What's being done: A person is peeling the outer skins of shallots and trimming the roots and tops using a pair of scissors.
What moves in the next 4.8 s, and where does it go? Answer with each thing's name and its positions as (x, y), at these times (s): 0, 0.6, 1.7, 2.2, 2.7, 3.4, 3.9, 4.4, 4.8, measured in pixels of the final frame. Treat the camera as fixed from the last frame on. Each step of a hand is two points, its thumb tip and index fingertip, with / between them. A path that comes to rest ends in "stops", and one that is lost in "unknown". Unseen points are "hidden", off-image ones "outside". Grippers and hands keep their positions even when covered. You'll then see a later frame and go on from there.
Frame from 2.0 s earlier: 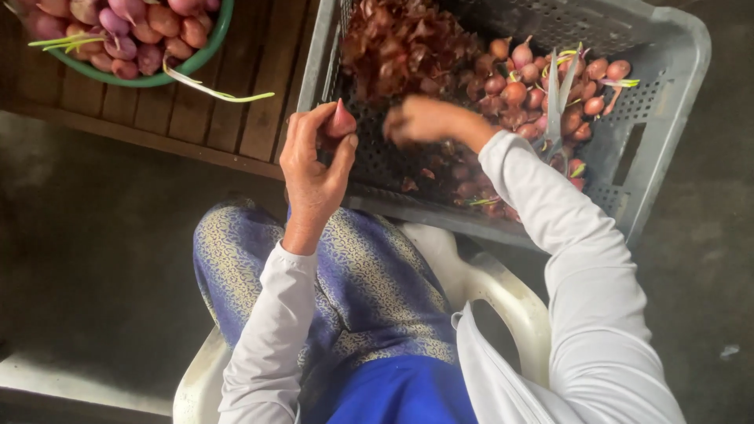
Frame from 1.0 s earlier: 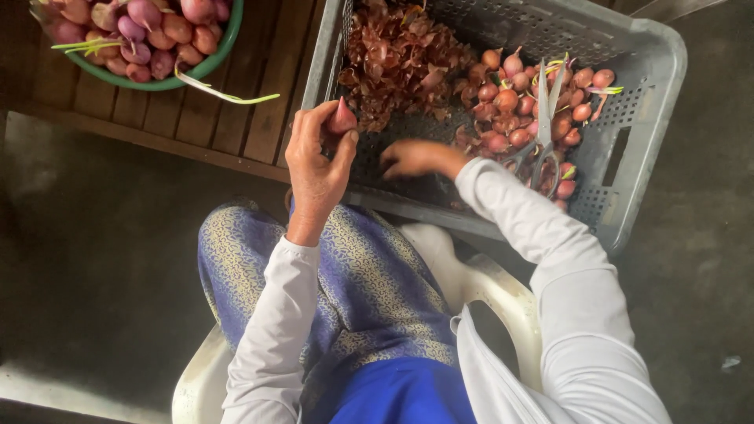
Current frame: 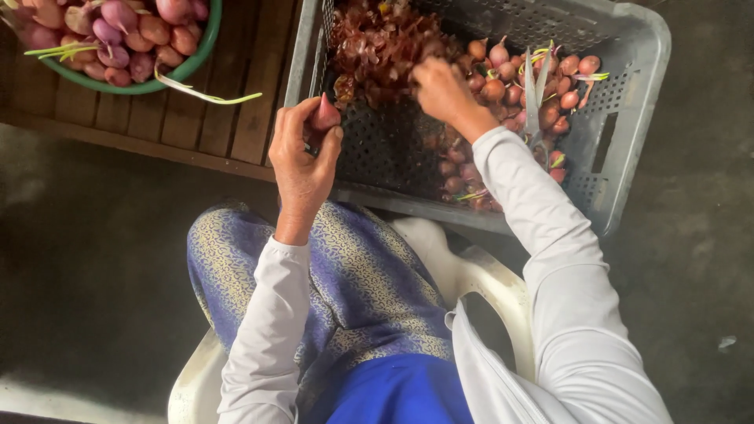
grey-handled scissors: (533, 122) (533, 122) (533, 122) (533, 122) (533, 122) (537, 119) (550, 130) (579, 122) (567, 128)
pointed pink shallot: (324, 115) (319, 117) (332, 116) hidden hidden (343, 168) stops
purple shallot with a green sprout: hidden hidden hidden hidden hidden hidden (513, 129) (523, 152) (520, 136)
pile of dry shallot skins: (383, 49) (387, 27) (388, 37) (395, 49) stops
left hand: (332, 128)/(324, 104) (329, 131)/(320, 107) (344, 130)/(328, 100) (357, 145)/(355, 145) (339, 163)/(331, 155) (458, 143)/(459, 138) (500, 128)/(496, 118) (512, 150)/(508, 141) (506, 143)/(505, 135)
right hand: (418, 94)/(417, 88) (379, 65)/(360, 50) (372, 98)/(365, 77) (543, 165)/(550, 150) (561, 161)/(576, 147) (512, 151)/(543, 121) (533, 161)/(558, 137) (549, 146)/(581, 133) (541, 147)/(566, 130)

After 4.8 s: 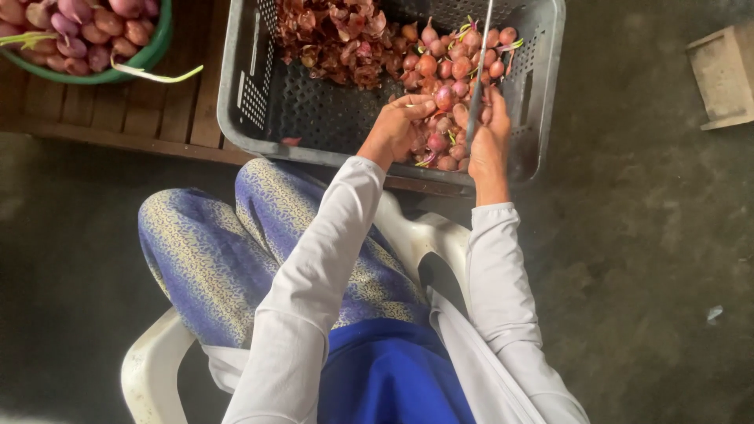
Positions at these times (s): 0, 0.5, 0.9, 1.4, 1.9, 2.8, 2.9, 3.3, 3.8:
grey-handled scissors: (478, 82) (483, 84) (508, 66) (414, 91) (385, 100) (393, 100) stops
purple shallot with a green sprout: (444, 99) (455, 105) outside (372, 68) (350, 67) (353, 70) (352, 71) stops
left hand: (433, 106)/(432, 100) (442, 112)/(441, 104) outside (360, 75)/(357, 69) (344, 73)/(351, 58) (345, 72)/(352, 58) (346, 72)/(352, 61) (342, 71)/(348, 68) (341, 69)/(347, 71)
right hand: (458, 102)/(480, 86) (469, 97)/(490, 85) (468, 99)/(506, 75) (398, 152)/(429, 101) (378, 161)/(405, 105) (385, 158)/(408, 109) (384, 159)/(409, 107) (394, 151)/(409, 107) (389, 158)/(407, 107)

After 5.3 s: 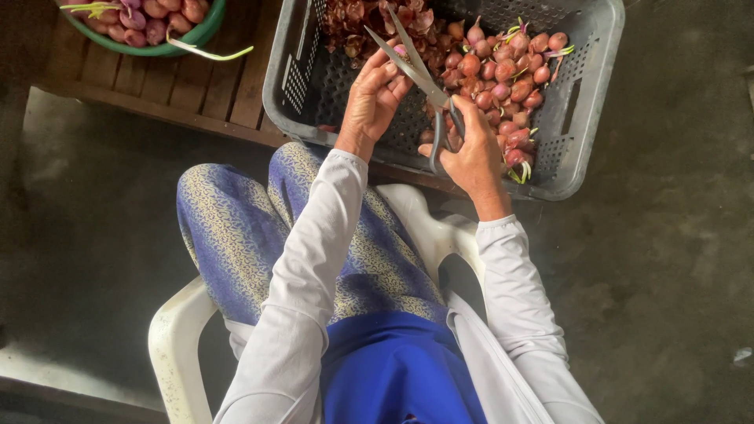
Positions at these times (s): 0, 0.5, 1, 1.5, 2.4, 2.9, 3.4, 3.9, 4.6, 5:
grey-handled scissors: (436, 94) (440, 92) (444, 92) (435, 98) (436, 96) (489, 104) (501, 115) (498, 110) stops
purple shallot with a green sprout: (399, 55) (400, 57) (399, 55) (397, 56) (399, 56) (414, 76) (438, 103) stops
left hand: (396, 65)/(398, 39) (395, 68)/(394, 43) (392, 66)/(394, 41) (393, 73)/(393, 42) (392, 65)/(396, 45) (417, 85)/(401, 53) (438, 111)/(435, 90) (444, 116)/(445, 93) (429, 101)/(435, 90) (432, 104)/(434, 93)
right hand: (423, 151)/(453, 98) (423, 149)/(453, 104) (429, 140)/(456, 104) (420, 155)/(448, 109) (420, 153)/(451, 105) (483, 133)/(497, 108) (502, 128)/(504, 118) (444, 109)/(450, 104) (448, 112)/(455, 92) (450, 107)/(447, 92)

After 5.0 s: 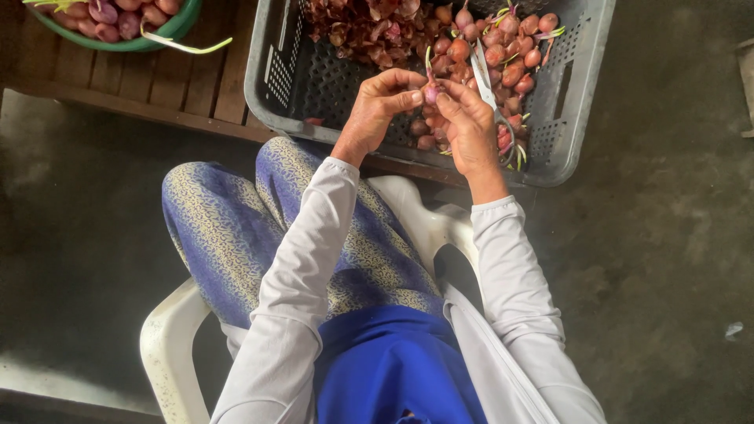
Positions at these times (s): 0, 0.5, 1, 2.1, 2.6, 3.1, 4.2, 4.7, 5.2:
right hand: (440, 96)/(436, 81) (438, 99)/(440, 80) (437, 102)/(440, 82) (432, 100)/(439, 89) (437, 94)/(443, 90) (444, 89)/(446, 94) (437, 88)/(442, 84) (438, 96)/(439, 86) (470, 88)/(470, 92)

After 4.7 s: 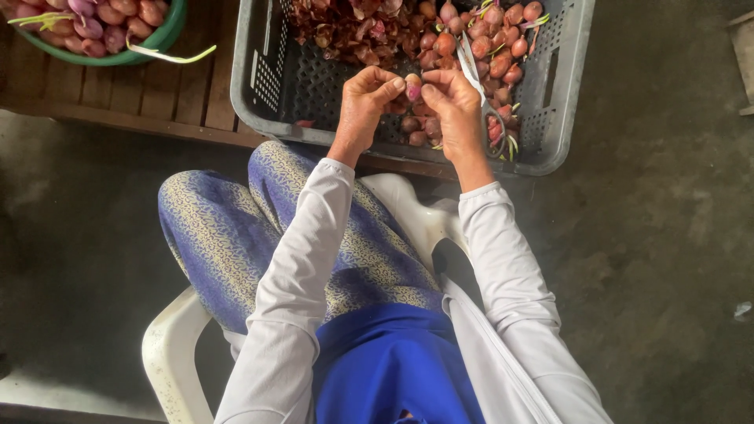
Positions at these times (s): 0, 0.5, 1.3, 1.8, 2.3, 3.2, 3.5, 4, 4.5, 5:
purple shallot with a green sprout: (412, 87) (405, 86) (407, 87) (412, 90) (396, 92) hidden hidden hidden hidden hidden
pile of dry shallot skins: (351, 26) (351, 26) (351, 26) (351, 26) (351, 26) (351, 26) (351, 26) (357, 9) (358, 22) (339, 15)
left hand: (403, 79)/(398, 88) (404, 77)/(408, 71) (405, 96)/(405, 74) (407, 87)/(404, 71) (392, 78)/(384, 75) (311, 121)/(301, 121) (316, 138)/(298, 119) (333, 38)/outside (338, 43)/(318, 9) (315, 16)/outside
right hand: (423, 89)/(422, 79) (454, 79)/(455, 82) (414, 86)/(414, 80) (406, 96)/(417, 83) (409, 94)/(411, 80) (402, 123)/(399, 121) (419, 102)/(417, 87) (374, 51)/(374, 47) (389, 50)/outside (343, 25)/outside

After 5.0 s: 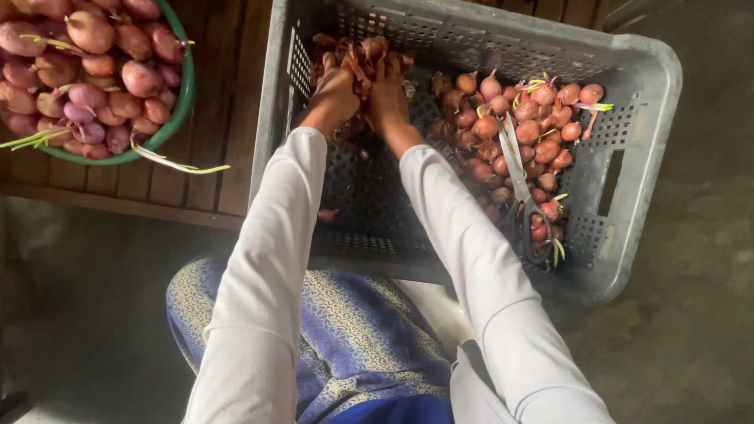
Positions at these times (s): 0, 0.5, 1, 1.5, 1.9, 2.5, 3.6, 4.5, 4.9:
grey-handled scissors: (521, 188) (521, 188) (521, 188) (521, 188) (521, 188) (521, 188) (520, 171) (555, 245) (503, 263)
pile of dry shallot skins: (363, 80) (373, 93) (370, 98) (365, 92) (361, 95) (357, 94) (369, 98) stops
small brownish-red shallot: hidden hidden hidden hidden hidden hidden hidden (482, 213) (450, 218)
left hand: (338, 104)/(344, 57) (340, 89)/(332, 76) (363, 151)/(362, 154) (379, 178)/(391, 144) (394, 232)/(398, 208) (389, 230)/(386, 211) (407, 215)/(408, 195) (474, 213)/(484, 195) (449, 215)/(450, 181)
right hand: (367, 93)/(380, 54) (420, 118)/(418, 91) (421, 162)/(424, 157) (440, 149)/(437, 143) (421, 120)/(412, 102) (394, 121)/(401, 78) (517, 217)/(533, 186) (523, 314)/(559, 266) (481, 333)/(532, 285)

